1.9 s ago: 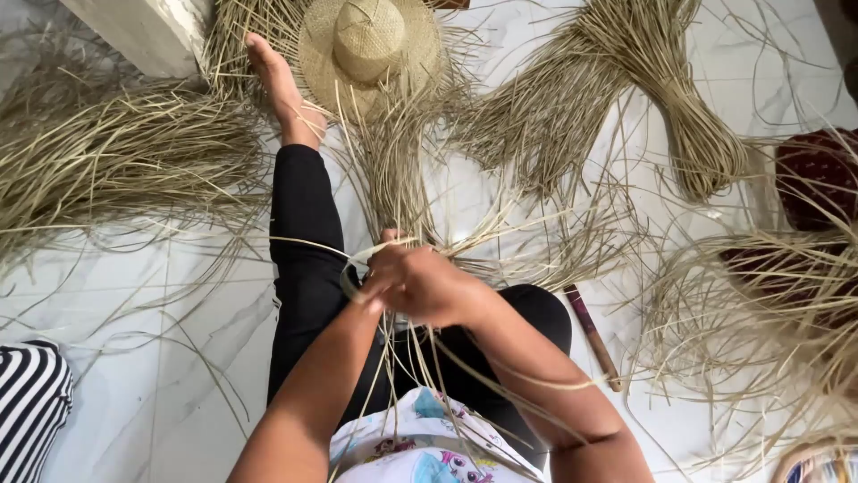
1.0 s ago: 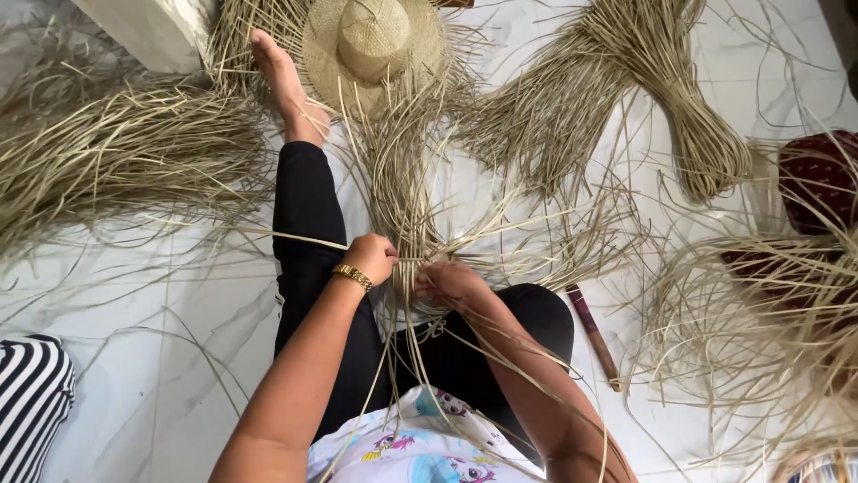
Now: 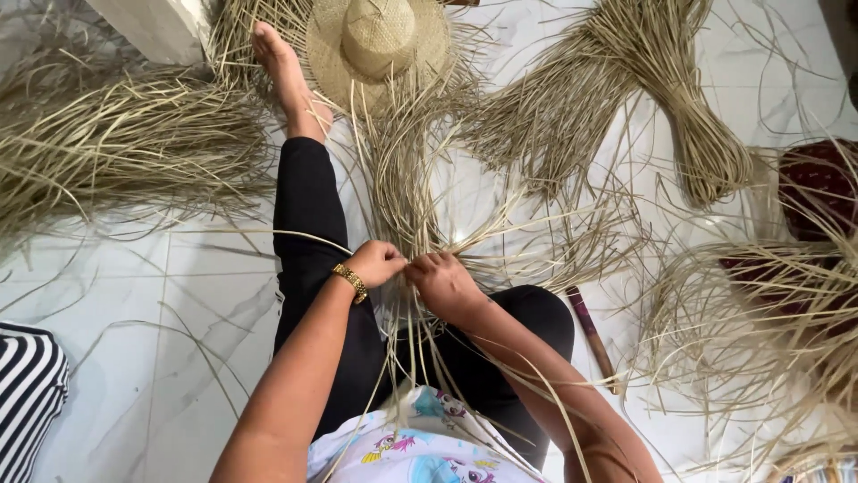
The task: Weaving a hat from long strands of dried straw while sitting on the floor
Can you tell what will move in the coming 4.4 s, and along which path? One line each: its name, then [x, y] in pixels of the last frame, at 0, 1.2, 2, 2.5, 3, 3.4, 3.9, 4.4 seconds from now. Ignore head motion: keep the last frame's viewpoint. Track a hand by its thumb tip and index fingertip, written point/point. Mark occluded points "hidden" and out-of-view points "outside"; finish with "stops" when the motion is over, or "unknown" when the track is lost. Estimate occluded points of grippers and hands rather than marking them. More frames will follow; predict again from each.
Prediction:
left hand: [403, 264]/[401, 268] [407, 260]/[401, 258] [412, 261]/[417, 261] [422, 264]/[420, 262] [412, 264]/[410, 265] [421, 268]/[414, 270] [417, 265]/[410, 272] [417, 263]/[408, 267]
right hand: [415, 281]/[413, 279] [415, 260]/[414, 263] [416, 255]/[425, 257] [431, 251]/[432, 256] [428, 271]/[426, 267] [428, 267]/[433, 265] [428, 271]/[424, 268] [425, 261]/[427, 259]

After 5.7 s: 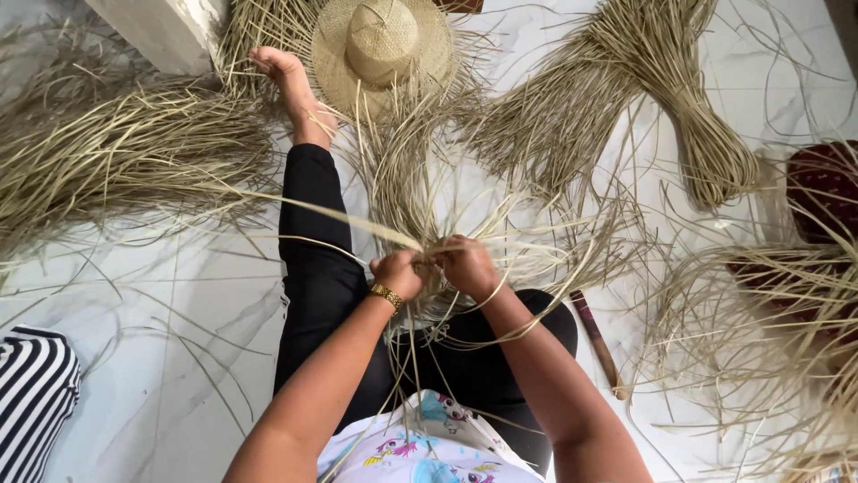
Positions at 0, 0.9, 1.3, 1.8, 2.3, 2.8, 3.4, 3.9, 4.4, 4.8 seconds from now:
left hand: [418, 270]/[420, 260] [434, 261]/[434, 266] [439, 269]/[430, 268] [437, 262]/[422, 276] [426, 255]/[410, 264] [409, 183]/[401, 195] [460, 238]/[454, 243] [308, 111]/[300, 111] [300, 163]/[291, 163] [431, 264]/[410, 264]
right hand: [436, 256]/[438, 257] [437, 263]/[441, 265] [491, 276]/[470, 282] [443, 271]/[444, 266] [449, 209]/[454, 213] [452, 261]/[447, 285] [449, 277]/[442, 287] stops

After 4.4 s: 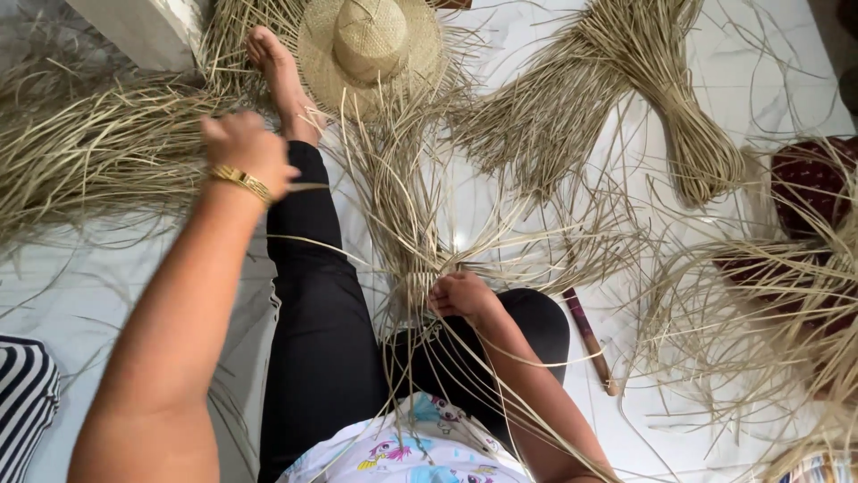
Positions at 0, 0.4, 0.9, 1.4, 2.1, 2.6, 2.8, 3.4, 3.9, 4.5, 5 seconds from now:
left hand: [287, 161]/[278, 162] [423, 264]/[402, 264] [406, 266]/[395, 273] [400, 278]/[396, 280] [425, 273]/[405, 277] [423, 264]/[419, 258] [420, 264]/[421, 261] [423, 265]/[417, 262] [421, 263]/[421, 263] stops
right hand: [435, 285]/[432, 291] [440, 283]/[435, 292] [432, 287]/[427, 299] [424, 287]/[416, 299] [429, 273]/[427, 278] [440, 269]/[437, 278] [441, 268]/[439, 277] [422, 253]/[424, 251] [425, 297]/[417, 273] [425, 255]/[423, 249] [421, 270]/[428, 262]

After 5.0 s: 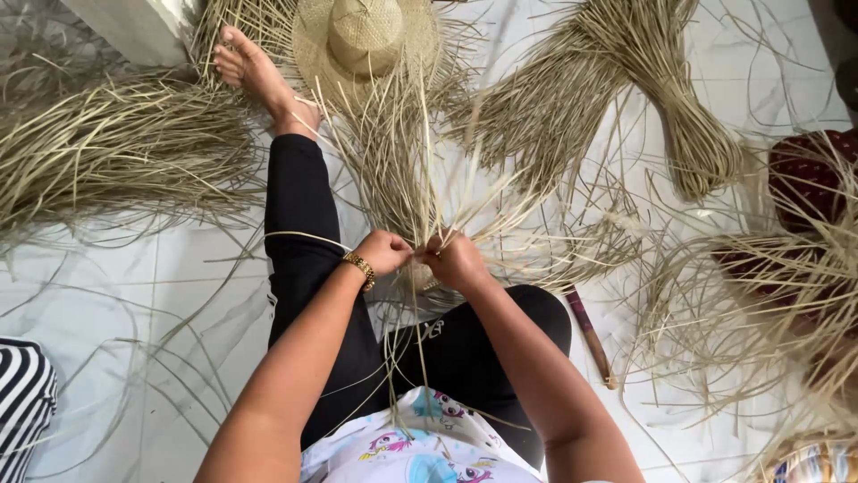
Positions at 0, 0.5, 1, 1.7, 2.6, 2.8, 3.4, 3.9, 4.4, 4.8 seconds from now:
partly woven straw hat: [422, 271] [428, 267] [428, 268] [427, 267] [429, 271] [427, 271] [427, 271] [429, 269] [427, 254] [421, 247]
left hand: [411, 255]/[412, 254] [414, 248]/[418, 246] [419, 253]/[424, 250] [418, 255]/[423, 252] [431, 265]/[427, 265] [426, 255]/[420, 258] [426, 253]/[427, 258] [424, 255]/[425, 251] [420, 227]/[417, 230] [420, 213]/[414, 219]
right hand: [417, 264]/[424, 255] [424, 246]/[430, 245] [431, 249]/[431, 254] [430, 250]/[439, 250] [435, 250]/[443, 250] [431, 259]/[435, 257] [436, 259]/[438, 258] [434, 260]/[436, 255] [435, 239]/[435, 234] [422, 227]/[424, 223]

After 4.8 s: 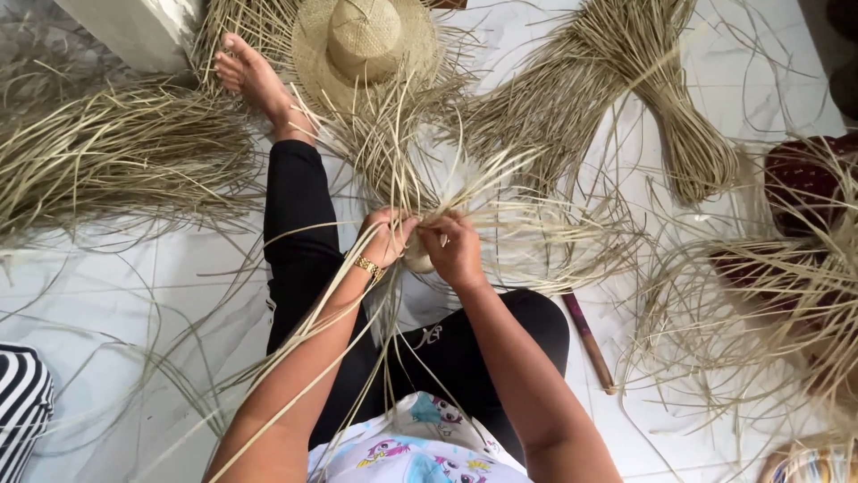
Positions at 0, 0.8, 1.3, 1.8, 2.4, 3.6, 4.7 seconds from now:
partly woven straw hat: [420, 251] [424, 276] [428, 283] [428, 279] [424, 267] [422, 277] [422, 285]
left hand: [419, 217]/[412, 223] [424, 260]/[420, 267] [427, 262]/[426, 264] [435, 265]/[440, 260] [430, 248]/[422, 254] [427, 262]/[416, 266] [428, 271]/[426, 271]
right hand: [420, 231]/[422, 227] [430, 267]/[431, 265] [440, 268]/[433, 264] [437, 263]/[431, 253] [443, 248]/[438, 245] [427, 280]/[426, 277] [431, 271]/[428, 268]

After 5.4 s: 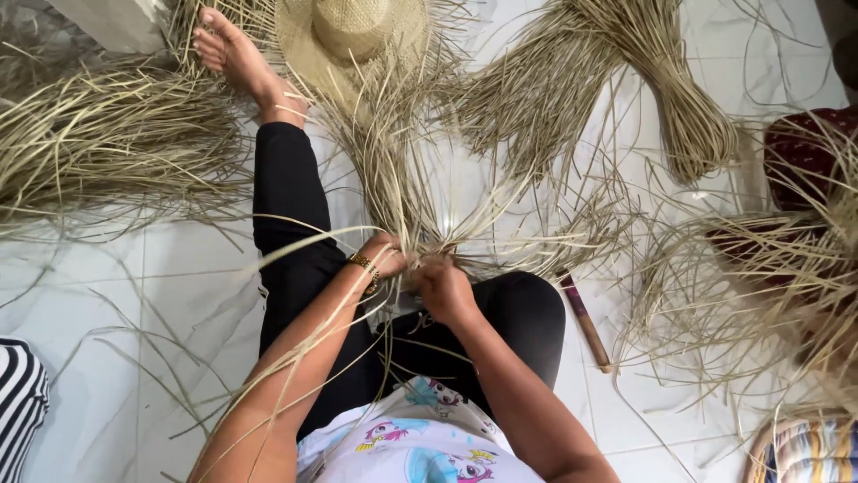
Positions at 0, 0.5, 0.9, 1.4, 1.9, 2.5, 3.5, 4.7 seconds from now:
partly woven straw hat: [414, 271] [413, 262] [420, 236] [428, 216] [426, 209] [429, 207] [425, 212] [424, 265]
left hand: [410, 256]/[409, 257] [421, 253]/[411, 261] [428, 229]/[412, 234] [431, 200]/[408, 204] [381, 197]/[393, 242] [373, 97]/[389, 136] [400, 196]/[394, 189] [420, 277]/[399, 284]
right hand: [422, 274]/[421, 273] [433, 334]/[407, 305] [374, 281]/[413, 212] [411, 257]/[446, 217] [435, 258]/[462, 218] [439, 259]/[466, 204] [412, 254]/[449, 227] [482, 266]/[486, 248]

